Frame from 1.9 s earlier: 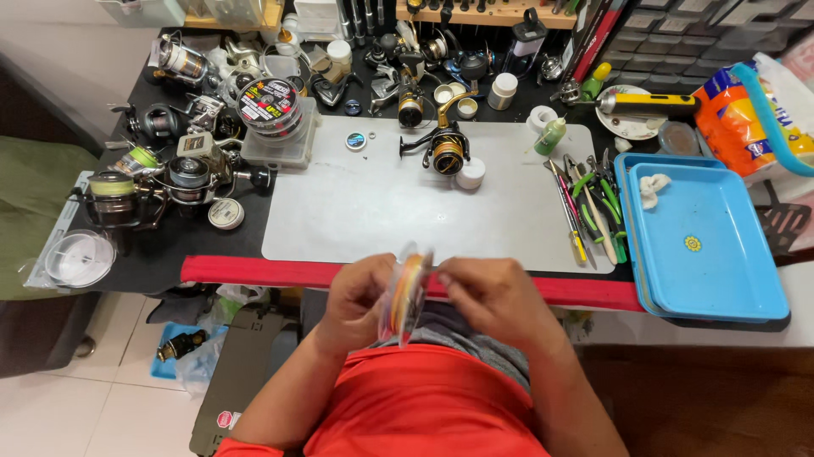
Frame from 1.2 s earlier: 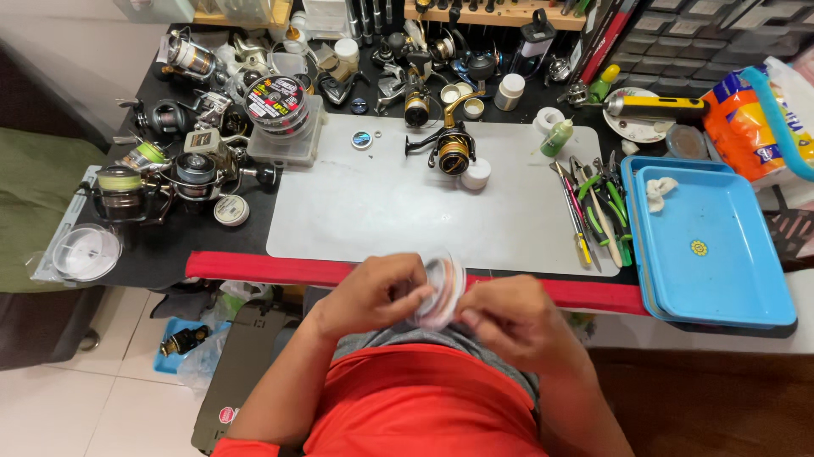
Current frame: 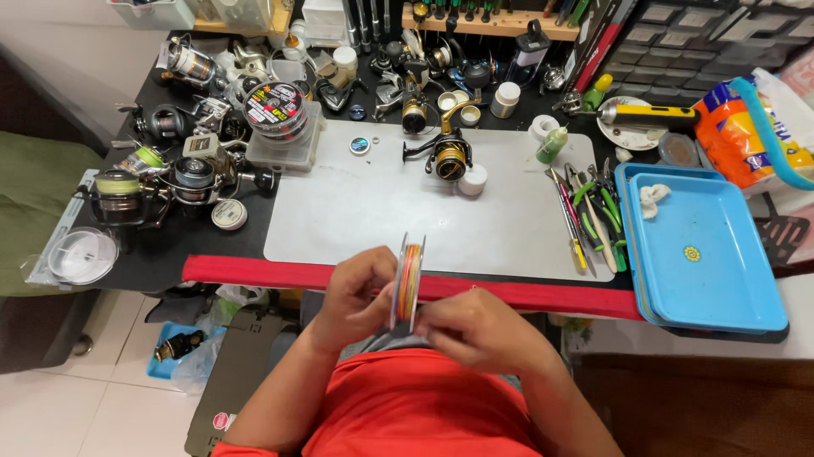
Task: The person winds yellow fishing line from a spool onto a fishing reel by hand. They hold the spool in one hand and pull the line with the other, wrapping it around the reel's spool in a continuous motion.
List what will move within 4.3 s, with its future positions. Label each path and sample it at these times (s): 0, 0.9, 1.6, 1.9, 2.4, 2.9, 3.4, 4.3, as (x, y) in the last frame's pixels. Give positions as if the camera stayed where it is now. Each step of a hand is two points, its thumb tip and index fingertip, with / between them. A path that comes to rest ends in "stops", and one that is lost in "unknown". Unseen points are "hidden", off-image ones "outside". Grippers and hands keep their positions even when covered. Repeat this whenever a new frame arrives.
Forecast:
clear plastic spool of multicolored fishing line: (408, 283) (391, 278) (426, 291) (394, 283) (397, 277) (395, 274) (393, 270) (428, 300)
left hand: (395, 285)/(392, 296) (386, 280)/(382, 294) (417, 293)/(408, 292) (386, 287)/(379, 295) (391, 283)/(386, 291) (390, 279)/(385, 286) (388, 273)/(383, 283) (416, 300)/(409, 309)
right hand: (424, 332)/(427, 339) (423, 319)/(421, 318) (451, 321)/(439, 329) (418, 323)/(414, 321) (414, 318)/(413, 314) (407, 319)/(405, 318) (404, 338)/(406, 338) (454, 249)/(448, 244)

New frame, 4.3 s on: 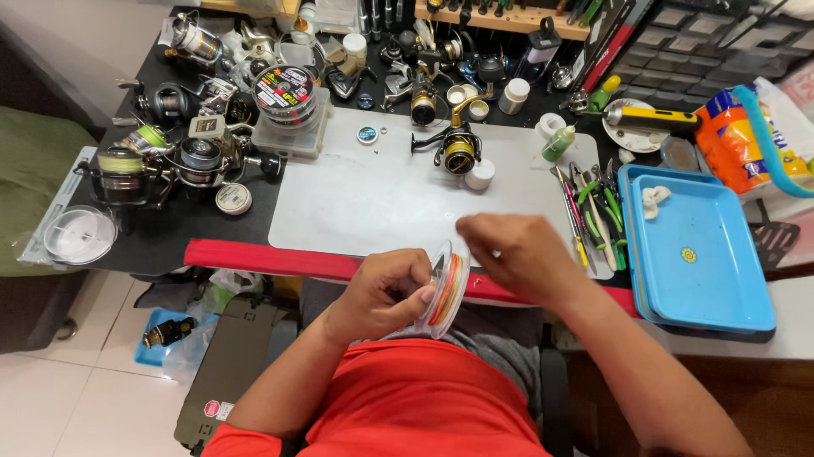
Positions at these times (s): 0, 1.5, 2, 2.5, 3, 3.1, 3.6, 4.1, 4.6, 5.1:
clear plastic spool of multicolored fishing line: (444, 289) (435, 317) (413, 299) (416, 282) (419, 254) (428, 269) (431, 283) (438, 313) (442, 322) (420, 311)
left hand: (433, 289)/(424, 298) (429, 319)/(417, 318) (406, 301)/(401, 306) (410, 287)/(403, 290) (410, 259)/(406, 266) (423, 272)/(414, 271) (424, 283)/(419, 284) (430, 314)/(420, 314) (436, 323)/(424, 324) (413, 314)/(405, 317)
right hand: (468, 241)/(463, 236) (469, 276)/(458, 276) (454, 288)/(446, 286) (430, 308)/(430, 309) (424, 326)/(424, 328) (444, 326)/(442, 333) (468, 291)/(456, 294) (478, 267)/(467, 267) (475, 265)/(460, 264) (452, 290)/(448, 285)

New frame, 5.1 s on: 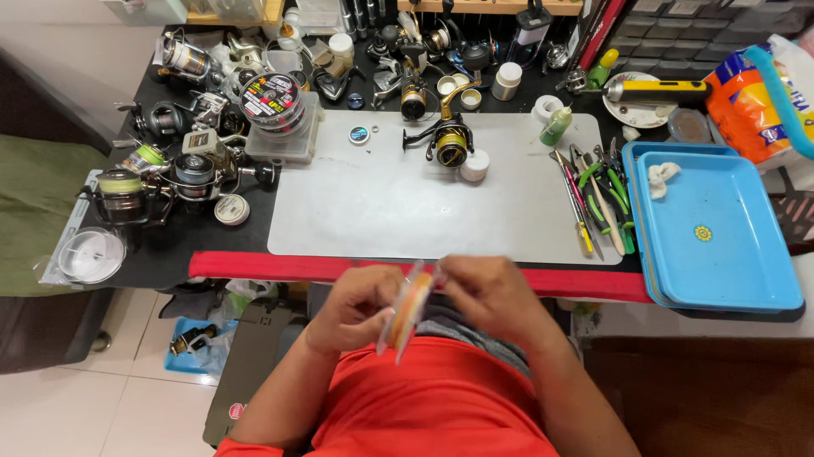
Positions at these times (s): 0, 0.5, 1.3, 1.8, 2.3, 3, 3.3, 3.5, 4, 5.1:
clear plastic spool of multicolored fishing line: (408, 311) (397, 293) (422, 335) (401, 311) (393, 274) (426, 323) (410, 267) (420, 335) (412, 332) (408, 263)
left hand: (400, 315)/(395, 318) (388, 298)/(385, 301) (403, 330)/(396, 331) (388, 312)/(390, 317) (388, 280)/(382, 286) (418, 322)/(398, 325) (402, 269)/(391, 280) (409, 335)/(397, 335) (398, 336)/(391, 333) (398, 264)/(389, 277)
right hand: (443, 287)/(439, 283) (421, 314)/(421, 314) (450, 284)/(443, 288) (427, 304)/(438, 308) (410, 332)/(412, 334) (462, 285)/(453, 292) (414, 353)/(418, 362) (457, 278)/(452, 276) (444, 283)/(438, 288) (411, 352)/(422, 359)

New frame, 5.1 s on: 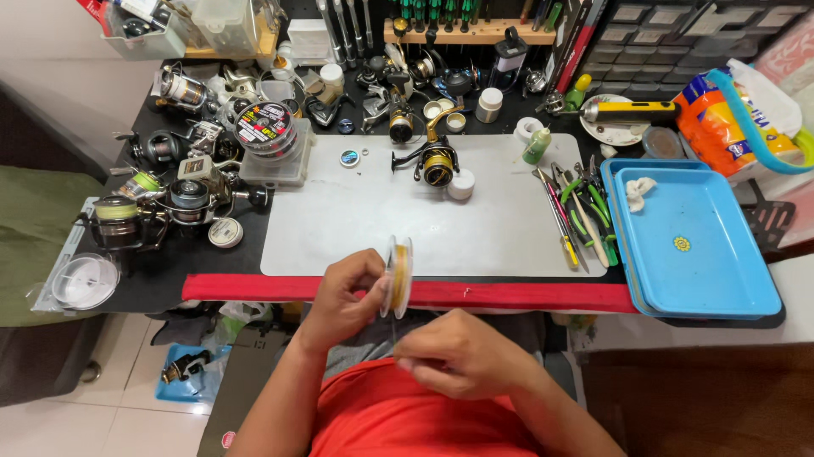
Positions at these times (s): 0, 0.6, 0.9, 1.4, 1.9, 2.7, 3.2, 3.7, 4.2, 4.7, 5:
clear plastic spool of multicolored fishing line: (398, 277) (415, 328) (388, 281) (402, 282) (403, 284) (387, 303) (399, 297) (406, 287) (406, 285) (408, 292) (408, 353)
left hand: (388, 278)/(380, 290) (406, 329)/(392, 333) (379, 282)/(374, 293) (393, 284)/(384, 295) (395, 285)/(385, 295) (378, 301)/(374, 313) (388, 300)/(378, 309) (396, 287)/(384, 300) (397, 287)/(386, 300) (398, 293)/(388, 305) (397, 358)/(395, 363)
right hand: (402, 362)/(412, 369) (446, 306)/(443, 315) (396, 363)/(409, 369) (410, 365)/(410, 369) (420, 358)/(415, 365) (405, 351)/(405, 357) (404, 370)/(409, 381) (406, 373)/(422, 377) (417, 374)/(428, 381) (419, 376)/(429, 381) (431, 313)/(426, 312)

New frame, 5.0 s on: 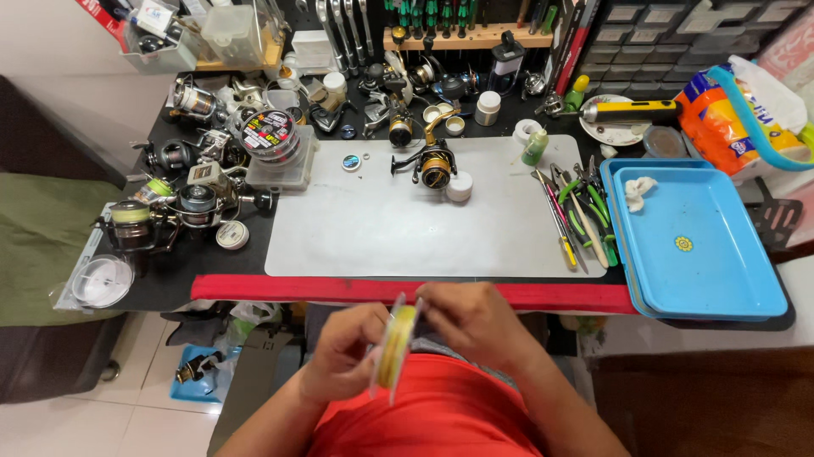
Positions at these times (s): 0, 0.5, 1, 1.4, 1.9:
clear plastic spool of multicolored fishing line: (396, 347) (401, 342) (398, 335) (421, 348) (416, 348)
left hand: (384, 350)/(384, 357) (391, 341)/(385, 351) (389, 338)/(380, 347) (410, 345)/(398, 356) (405, 349)/(392, 359)
right hand: (421, 309)/(418, 308) (414, 311)/(406, 307) (415, 310)/(415, 314) (446, 289)/(441, 293) (438, 291)/(438, 297)

